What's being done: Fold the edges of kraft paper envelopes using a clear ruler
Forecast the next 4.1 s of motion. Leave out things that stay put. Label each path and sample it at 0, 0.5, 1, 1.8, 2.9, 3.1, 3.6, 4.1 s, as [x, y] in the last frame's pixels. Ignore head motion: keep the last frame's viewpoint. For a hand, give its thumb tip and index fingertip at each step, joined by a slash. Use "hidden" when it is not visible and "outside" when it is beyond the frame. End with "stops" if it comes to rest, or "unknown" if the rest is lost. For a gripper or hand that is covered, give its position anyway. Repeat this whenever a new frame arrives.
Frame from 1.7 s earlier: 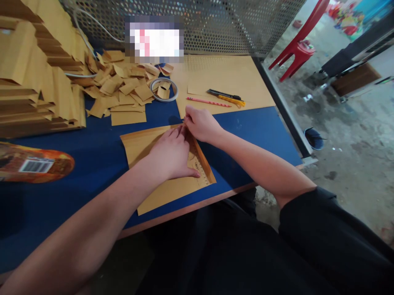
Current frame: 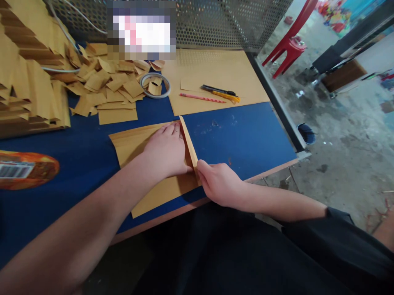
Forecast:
clear plastic ruler: [189, 161] [190, 161] [189, 159] [186, 155] [203, 136] [191, 144] [186, 152] [183, 151]
small clear plastic protractor piece: hidden [178, 120] [177, 119] [235, 137] [241, 137] stops
left hand: [195, 168]/[186, 133] [195, 173]/[186, 138] [195, 172]/[182, 140] [188, 168]/[180, 136] [173, 134]/[179, 115] [173, 134]/[187, 126] [172, 136]/[183, 135] [183, 154]/[180, 133]
right hand: [201, 174]/[199, 177] [182, 122]/[181, 124] [181, 123]/[179, 121] [235, 131]/[233, 130] [216, 163]/[205, 156] [199, 171]/[191, 163] [191, 171]/[183, 165] [186, 179]/[181, 167]

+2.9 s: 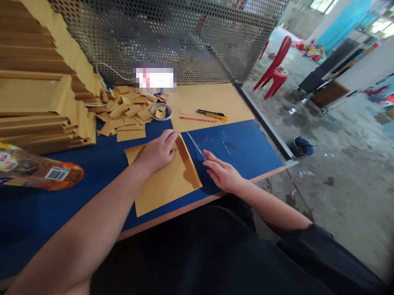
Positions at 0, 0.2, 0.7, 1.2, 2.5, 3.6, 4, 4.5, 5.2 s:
clear plastic ruler: [198, 148] [188, 155] [185, 162] [182, 162] [183, 166] stops
small clear plastic protractor piece: [229, 148] [229, 148] [229, 148] [229, 148] [211, 137] [199, 136] [183, 141] [176, 136] [178, 143]
left hand: [174, 147]/[179, 132] [174, 148]/[186, 141] [173, 149]/[182, 149] [182, 164]/[180, 147] [189, 177]/[181, 147] stops
right hand: [209, 170]/[200, 165] [195, 178]/[188, 171] [188, 178]/[182, 174] [184, 186]/[180, 175] [209, 142]/[206, 136] [197, 141]/[197, 136] [185, 147]/[182, 142] [184, 140]/[181, 137] [185, 142]/[181, 143]

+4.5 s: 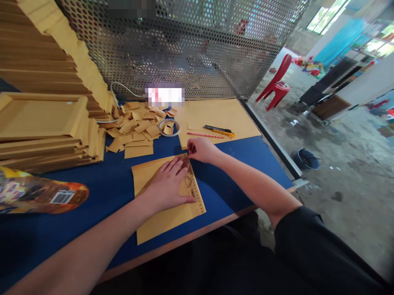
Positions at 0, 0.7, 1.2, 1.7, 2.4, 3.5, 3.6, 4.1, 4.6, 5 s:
clear plastic ruler: [190, 184] [191, 185] [191, 184] [190, 184] [190, 184] [181, 187] [181, 186] [180, 188] [186, 185] [188, 186]
small clear plastic protractor piece: [184, 153] [186, 160] [189, 172] [191, 184] [198, 202] hidden hidden [239, 165] stops
left hand: [196, 200]/[189, 166] [196, 200]/[186, 165] [195, 198]/[187, 164] [196, 198]/[187, 165] [194, 197]/[185, 164] [184, 199]/[177, 165] [184, 200]/[177, 166] [183, 201]/[178, 168] [191, 200]/[183, 166] [194, 202]/[184, 166]
right hand: [191, 156]/[189, 153] [192, 158]/[188, 160] [194, 167]/[191, 171] [198, 178]/[195, 183] [207, 201]/[205, 207] [212, 157]/[211, 155] [209, 157]/[204, 156] [194, 193]/[196, 186] [198, 189]/[191, 183] [195, 198]/[190, 183]

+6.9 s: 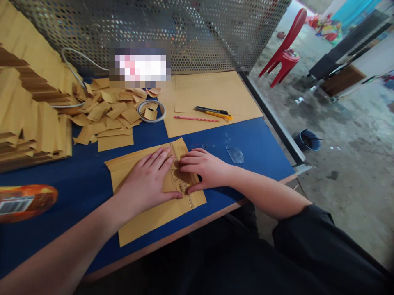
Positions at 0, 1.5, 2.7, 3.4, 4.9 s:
small clear plastic protractor piece: [235, 154] [235, 154] [235, 154] [204, 155] hidden
right hand: [186, 194]/[178, 174] [186, 193]/[178, 175] [218, 154]/[214, 141] [207, 155]/[206, 146] [172, 141]/[171, 140]

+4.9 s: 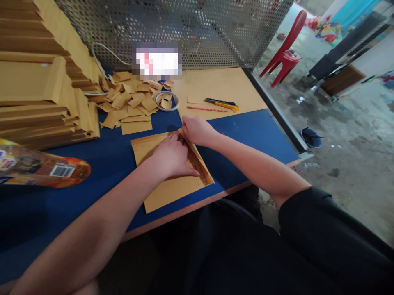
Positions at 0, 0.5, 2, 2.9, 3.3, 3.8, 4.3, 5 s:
kraft paper envelope sheet: [171, 171] [168, 170] [166, 170] [165, 170] [165, 169] [165, 169] [171, 166] [178, 165]
clear plastic ruler: [191, 163] [192, 168] hidden [191, 168] [189, 165] [187, 161] [192, 178] [195, 168]
small clear plastic protractor piece: hidden hidden hidden hidden hidden [232, 148] [244, 141] [244, 141]
left hand: [199, 174]/[187, 147] [196, 171]/[186, 150] [191, 165]/[188, 151] [193, 170]/[185, 153] [192, 166]/[194, 150] [195, 170]/[186, 135] [194, 160]/[194, 143] [188, 152]/[194, 146]
right hand: [186, 126]/[183, 127] [189, 136]/[188, 136] [194, 153]/[194, 152] [184, 133]/[183, 132] [199, 166]/[193, 162] [234, 142]/[231, 142] [204, 160]/[204, 146] [197, 197]/[195, 174]

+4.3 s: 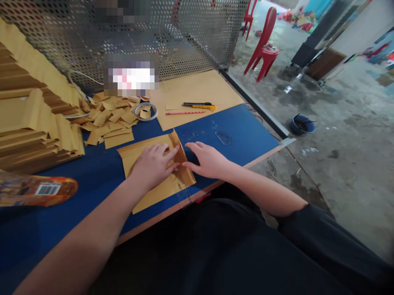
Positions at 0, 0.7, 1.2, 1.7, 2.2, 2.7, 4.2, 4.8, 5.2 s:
kraft paper envelope sheet: [156, 172] [163, 170] stops
clear plastic ruler: [179, 180] [179, 170] [198, 147] [183, 154] [181, 157] [181, 156] [184, 159] stops
small clear plastic protractor piece: [223, 138] [223, 138] [223, 138] [223, 138] [223, 138] [223, 138] [199, 132] [195, 128] [185, 134]
left hand: [178, 163]/[177, 147] [171, 157]/[178, 150] [168, 151]/[167, 138] [169, 152]/[175, 141] [173, 153]/[174, 146] [180, 156]/[176, 144] [187, 168]/[177, 142] stops
right hand: [185, 161]/[185, 148] [182, 197]/[178, 176] [225, 174]/[214, 163] [191, 172]/[181, 158] [190, 174]/[180, 159] [188, 177]/[180, 159] [196, 136]/[194, 132] [198, 135]/[193, 131] [186, 140]/[183, 140]

